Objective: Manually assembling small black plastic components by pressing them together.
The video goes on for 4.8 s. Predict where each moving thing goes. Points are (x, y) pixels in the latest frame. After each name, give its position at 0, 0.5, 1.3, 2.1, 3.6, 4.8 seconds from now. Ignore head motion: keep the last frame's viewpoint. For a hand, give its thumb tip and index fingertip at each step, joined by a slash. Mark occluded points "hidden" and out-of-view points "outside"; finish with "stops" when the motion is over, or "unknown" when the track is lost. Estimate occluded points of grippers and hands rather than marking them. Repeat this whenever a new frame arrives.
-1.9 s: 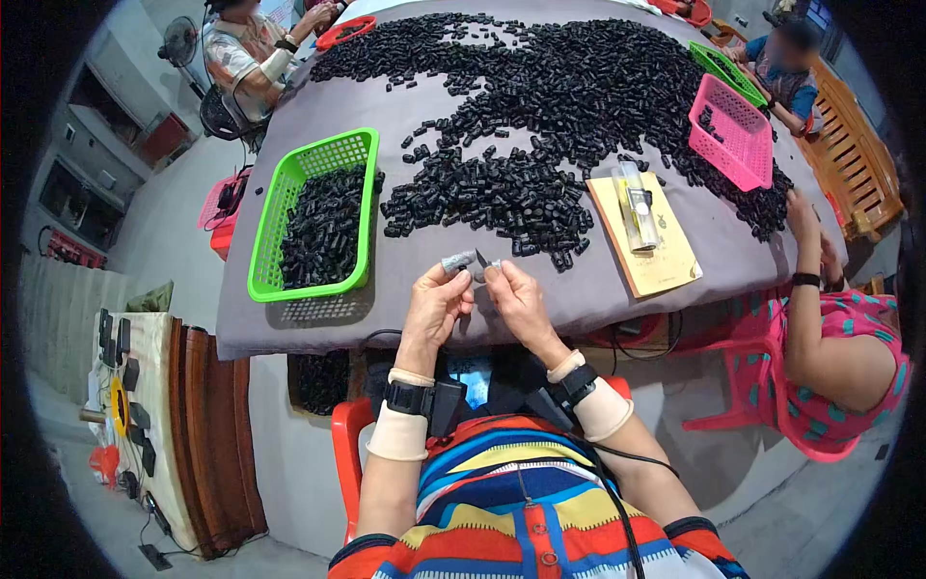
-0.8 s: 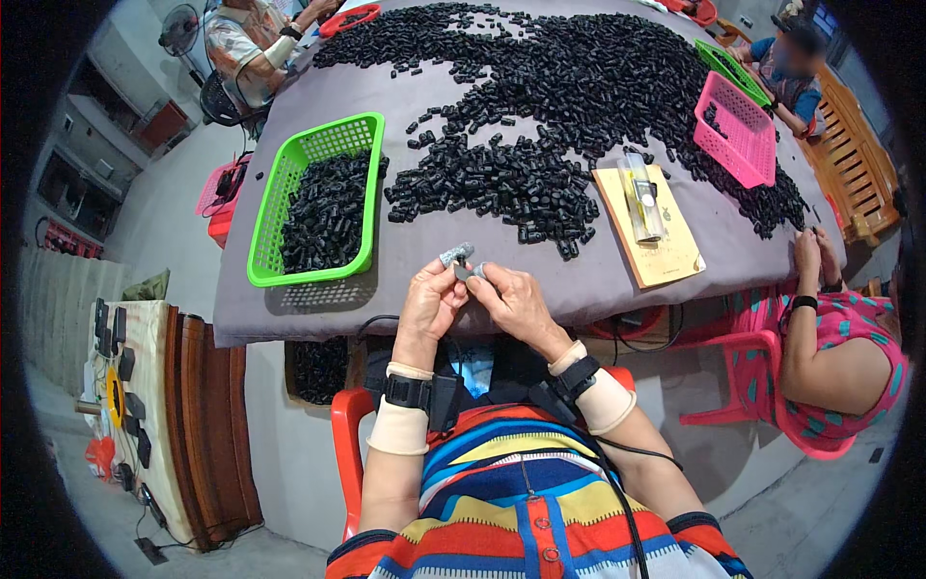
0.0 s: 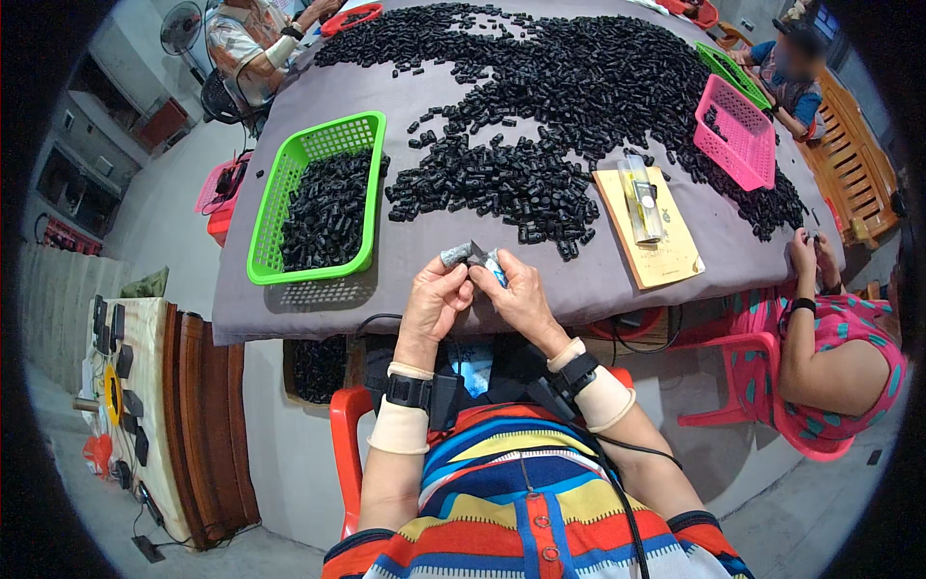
small trimming knife: (485, 261) (483, 263) (469, 277) (467, 274) (466, 274) (518, 252)
left hand: (459, 268)/(466, 253) (451, 264)/(459, 249) (453, 267)/(462, 250) (456, 269)/(463, 255) (453, 266)/(461, 255) (411, 218)/(408, 195)
right hand: (475, 270)/(494, 276) (478, 272)/(496, 280) (474, 284)/(488, 288) (471, 281)/(486, 290) (471, 283)/(486, 289) (516, 248)/(514, 272)

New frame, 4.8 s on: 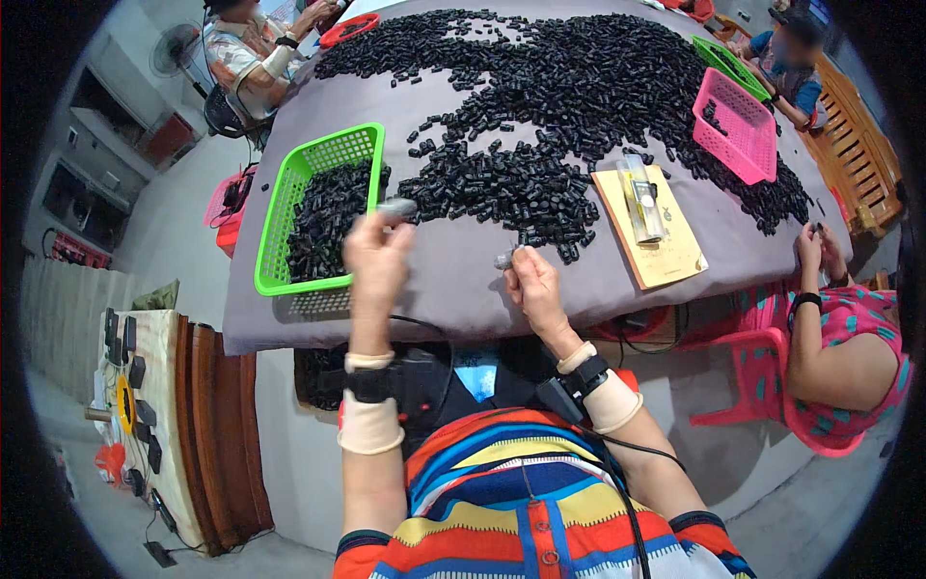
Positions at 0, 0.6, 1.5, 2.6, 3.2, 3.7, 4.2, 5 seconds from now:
small trimming knife: (515, 258) (538, 266) (522, 267) (482, 272) (469, 284) stops
left hand: (408, 229)/(404, 206) (529, 245)/(528, 239) (495, 269)/(496, 257) (458, 267)/(465, 257) stops
right hand: (513, 254)/(512, 278) (551, 247)/(527, 259) (528, 251)/(521, 273) (489, 276)/(499, 290) (479, 288)/(487, 293) (477, 288)/(488, 293) (473, 289)/(485, 296) (467, 286)/(483, 295)

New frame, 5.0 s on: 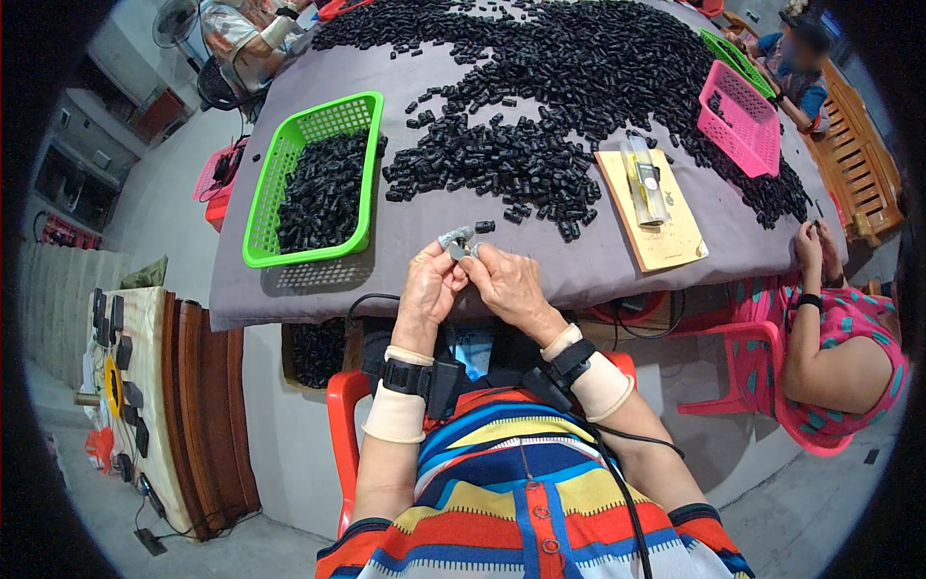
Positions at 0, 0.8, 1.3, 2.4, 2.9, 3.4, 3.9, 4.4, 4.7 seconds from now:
small trimming knife: (463, 253) (465, 255) (494, 240) (504, 229) (470, 254) (473, 248) (477, 244) (477, 244) (469, 255)
small black plastic part: (460, 243) (461, 243) (419, 214) hidden hidden hidden hidden hidden hidden
small black plastic part: (485, 227) (485, 227) (485, 227) (477, 232) (460, 241) stops
left hand: (456, 242)/(465, 232) (455, 242)/(465, 232) (418, 214)/(418, 202) (477, 236)/(479, 227) (455, 242)/(462, 227) stops
right hand: (467, 259)/(482, 270) (470, 261)/(485, 268) (497, 241)/(502, 258) (507, 230)/(507, 255) (477, 261)/(489, 268) (480, 253)/(491, 264) (483, 249)/(501, 265) (481, 250)/(496, 264) (476, 261)/(492, 268)

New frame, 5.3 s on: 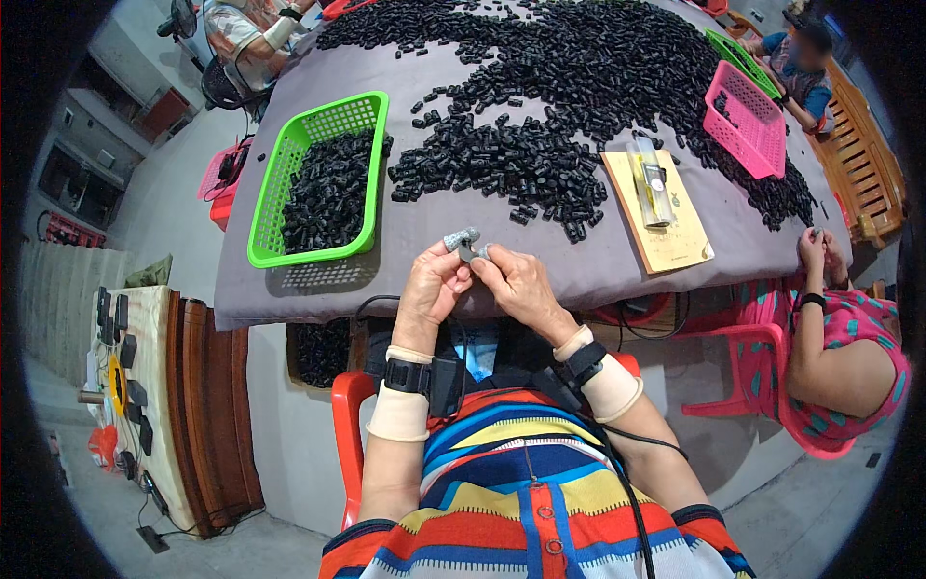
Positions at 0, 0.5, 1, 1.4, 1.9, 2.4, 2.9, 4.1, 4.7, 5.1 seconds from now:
small trimming knife: (473, 256) (472, 256) (471, 256) (491, 241) (521, 236) (529, 240) (523, 242) (474, 252) stops
small black plastic part: hidden hidden hidden hidden hidden (512, 217) (499, 239) (464, 241) stops
left hand: (459, 248)/(469, 233) (459, 251)/(469, 235) (460, 250)/(470, 236) (465, 250)/(469, 236) (443, 195)/(444, 178) (513, 225)/(513, 213) (495, 240)/(495, 232) (457, 238)/(468, 226) (463, 242)/(469, 227) (464, 244)/(469, 228)
right hand: (477, 262)/(491, 269) (477, 261)/(492, 269) (479, 261)/(493, 269) (494, 247)/(503, 262) (524, 230)/(514, 252) (534, 228)/(523, 249) (529, 225)/(521, 249) (481, 260)/(496, 268) stops

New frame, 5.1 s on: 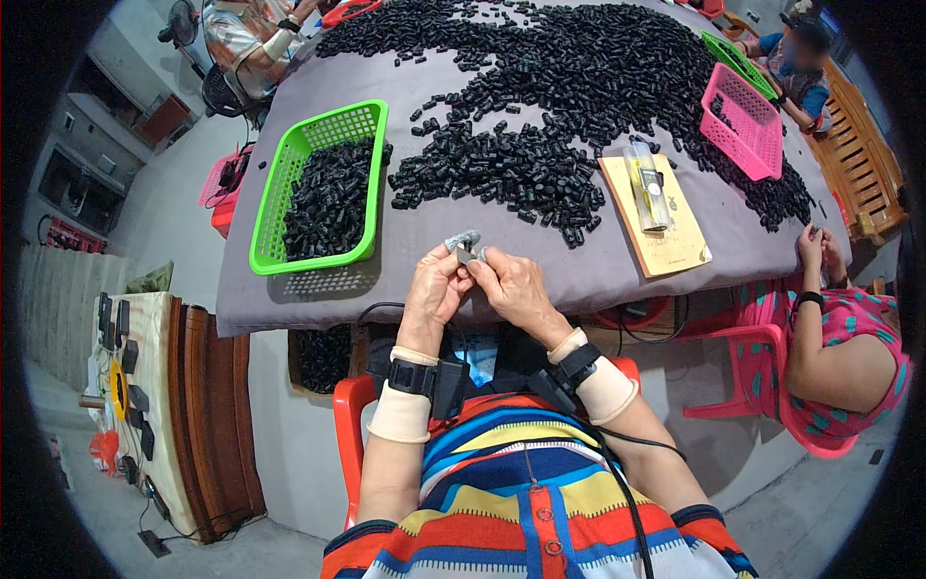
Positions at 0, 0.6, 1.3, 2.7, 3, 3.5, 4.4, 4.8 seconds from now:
small trimming knife: (469, 258) (466, 255) hidden (467, 258) (469, 256) (495, 240) (554, 221) (543, 220)
small black plastic part: (466, 246) (466, 245) (468, 244) (466, 247) (468, 246) (436, 233) hidden hidden
small black plastic part: hidden hidden hidden hidden hidden hidden (533, 217) (487, 238)
left hand: (463, 250)/(469, 234) (462, 245)/(469, 235) (462, 245)/(470, 235) (460, 246)/(469, 238) (460, 247)/(471, 237) (435, 224)/(437, 216) (531, 223)/(532, 214) (487, 240)/(491, 224)

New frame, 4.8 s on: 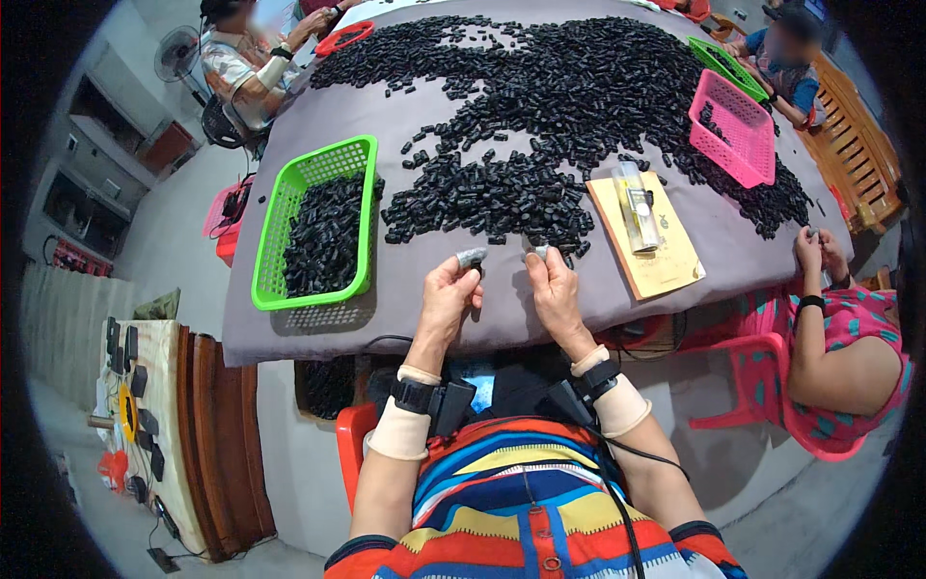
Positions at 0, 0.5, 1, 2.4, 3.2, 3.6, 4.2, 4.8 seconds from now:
small trimming knife: (530, 249) (475, 271) (464, 288) (474, 273) (462, 290) stops
small black plastic part: (476, 269) (462, 279) (455, 277) (462, 276) (455, 278) stops
left hand: (476, 272)/(480, 255) (458, 279)/(461, 265) stops
right hand: (530, 255)/(538, 270) (481, 275)/(492, 286) (472, 292)/(485, 296) (481, 279)/(493, 289) (468, 297)/(484, 298) (468, 297)/(482, 298) (467, 298)/(480, 298) (461, 293)/(478, 296)

